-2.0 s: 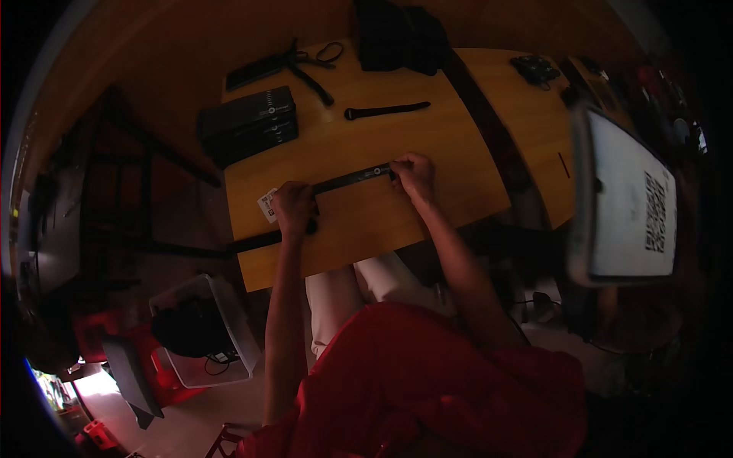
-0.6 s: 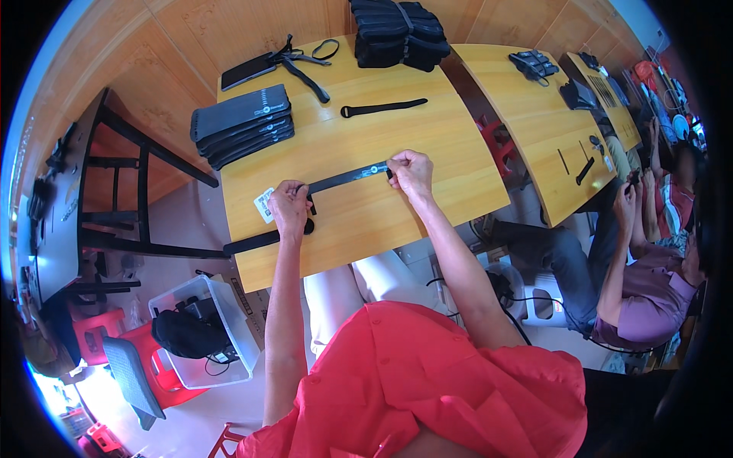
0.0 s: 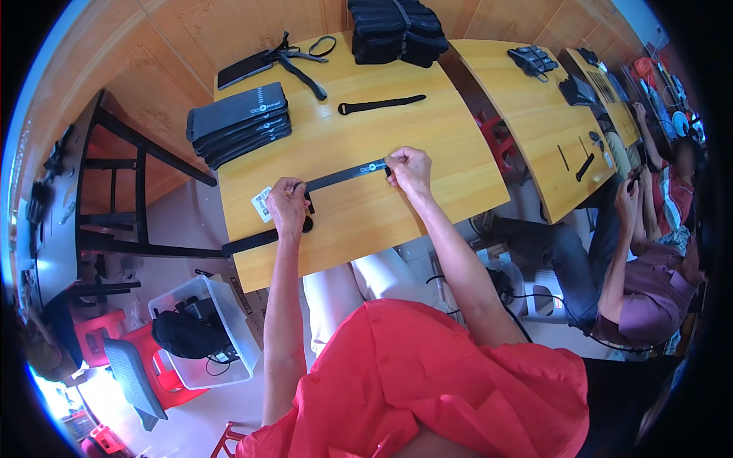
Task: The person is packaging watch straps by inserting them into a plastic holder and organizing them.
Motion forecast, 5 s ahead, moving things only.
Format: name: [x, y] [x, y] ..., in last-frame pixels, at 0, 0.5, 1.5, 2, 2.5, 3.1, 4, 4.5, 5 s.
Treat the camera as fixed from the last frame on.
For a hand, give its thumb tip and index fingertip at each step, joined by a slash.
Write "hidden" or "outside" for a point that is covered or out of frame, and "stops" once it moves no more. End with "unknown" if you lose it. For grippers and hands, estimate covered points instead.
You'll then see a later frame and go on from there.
black velcro strap with logo: [381, 104] [381, 104] [381, 104] [381, 104] [377, 109] [372, 120] [323, 228] [345, 214] [346, 185]
black velcro strap with logo: [262, 238] [262, 238] [262, 238] [262, 238] [266, 237] [275, 153] stops
left hand: [302, 184]/[301, 184] [303, 184]/[301, 184] [332, 195]/[312, 170] [336, 211]/[311, 182] [274, 246]/[264, 225] [278, 168]/[260, 143] [287, 225]/[298, 216] [301, 224]/[305, 226] [300, 197]/[302, 199]
right hand: [389, 158]/[390, 161] [389, 159]/[390, 163] [357, 184]/[355, 165] [386, 175]/[392, 153] [380, 112]/[383, 101] [385, 131]/[382, 125] [378, 216]/[377, 216] [394, 194]/[393, 196] [394, 172]/[394, 172]

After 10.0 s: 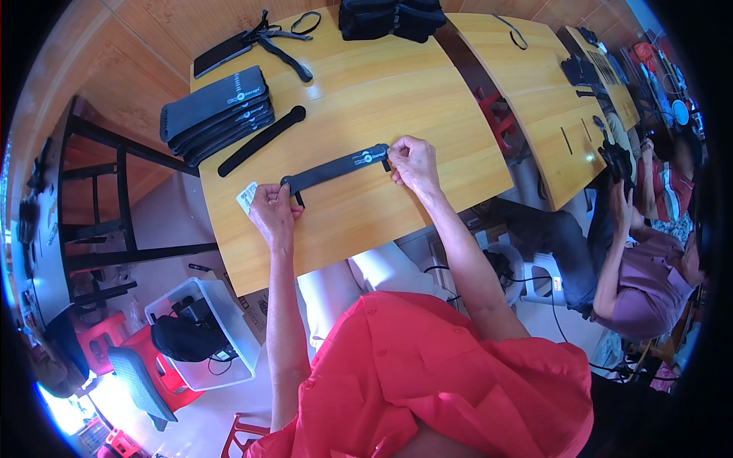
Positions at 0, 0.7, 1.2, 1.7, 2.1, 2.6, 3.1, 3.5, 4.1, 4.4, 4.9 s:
left hand: [286, 184]/[283, 190] [284, 183]/[282, 190] [284, 183]/[279, 190] [314, 184]/[311, 172] [341, 170]/[339, 162] [341, 167]/[336, 162] [337, 173]/[330, 154] [334, 198]/[314, 166] [330, 199]/[285, 171] [334, 202]/[294, 172] [317, 204]/[269, 187]
right hand: [390, 150]/[392, 156] [390, 151]/[392, 156] [394, 147]/[395, 154] [371, 168]/[370, 156] [361, 162]/[361, 154] [364, 156]/[362, 156] [366, 155]/[366, 147] [348, 187]/[360, 149] [389, 164]/[403, 132] [379, 173]/[391, 139] [362, 146]/[368, 128]

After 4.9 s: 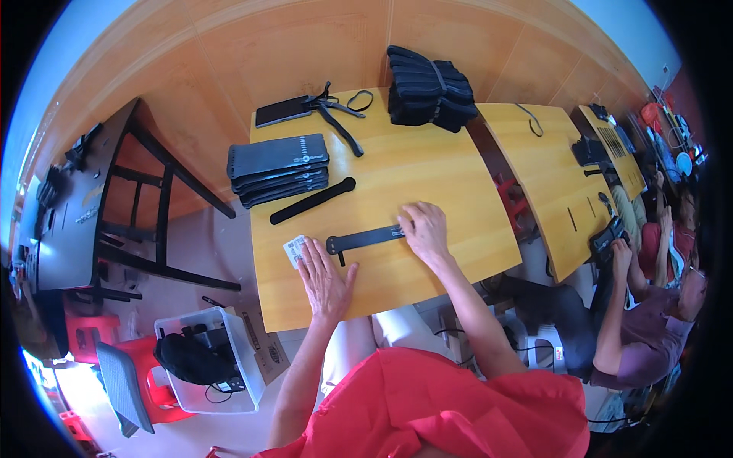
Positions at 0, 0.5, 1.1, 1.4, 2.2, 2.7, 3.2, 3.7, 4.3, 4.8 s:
black velcro strap with logo: [313, 200] [317, 204] [321, 288] [343, 308] [379, 292] [330, 304] [331, 289] [336, 284] [334, 286] [338, 278]
left hand: [353, 265]/[314, 242] [352, 265]/[317, 241] [309, 281]/[314, 269] [344, 298]/[349, 291] [324, 313]/[311, 304] [370, 303]/[380, 289] [368, 303]/[379, 293] [369, 302]/[382, 295] [368, 303]/[382, 296] [370, 302]/[373, 288]
right hand: [398, 220]/[405, 205] [347, 209]/[346, 196] [359, 308]/[352, 300] [367, 301]/[360, 290] [430, 272]/[423, 252] [392, 308]/[391, 290] [401, 313]/[397, 309] [401, 316]/[396, 310] [397, 312]/[394, 309] [393, 317]/[391, 312]

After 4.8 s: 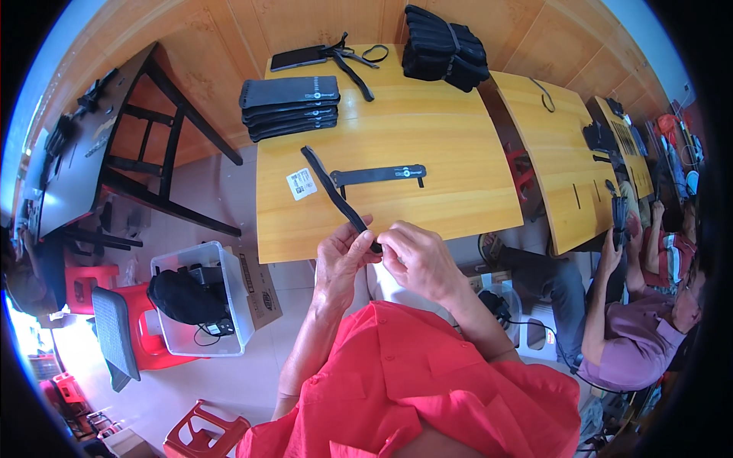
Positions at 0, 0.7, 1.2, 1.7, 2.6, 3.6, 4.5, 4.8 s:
black velcro strap with logo: [337, 198] [338, 255] [338, 262] [359, 242] [365, 218] [214, 270] [284, 201] [284, 201]
black velcro strap with logo: hidden hidden hidden hidden hidden [537, 185] [424, 179] [388, 252]
left hand: [366, 230]/[371, 220] [365, 269]/[332, 276] [363, 274]/[328, 285] [355, 269]/[342, 278] [348, 252]/[358, 272] [169, 300]/[180, 317] [283, 240]/[291, 264] [391, 249]/[377, 214]
right hand: [389, 248]/[387, 241] [362, 276]/[360, 276] [360, 275]/[354, 277] [365, 273]/[360, 275] [360, 264]/[370, 259] [557, 189]/[556, 202] [480, 202]/[477, 193] [415, 248]/[405, 241]

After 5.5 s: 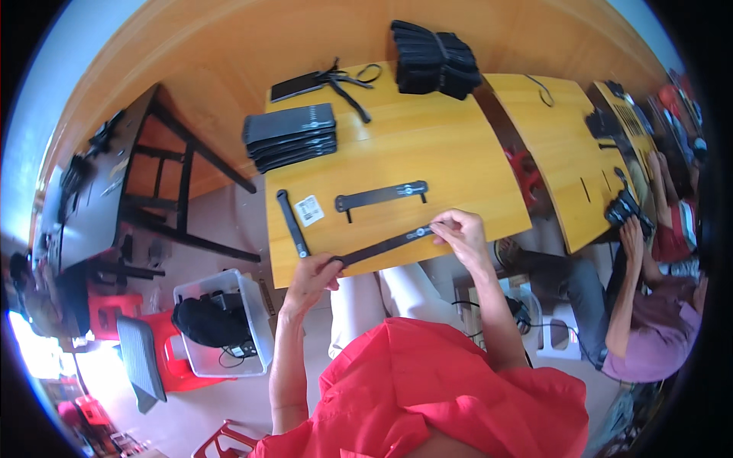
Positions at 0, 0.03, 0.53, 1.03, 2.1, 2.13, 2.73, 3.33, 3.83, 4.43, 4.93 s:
black velcro strap with logo: [385, 245] [384, 244] [383, 209] [385, 205] stops
left hand: [340, 263]/[344, 270] [339, 260]/[344, 268] [336, 217]/[338, 222] [340, 211]/[339, 214] stops
right hand: [432, 227]/[433, 221] [432, 226]/[432, 220] [429, 197]/[429, 197] [430, 193]/[430, 196] stops

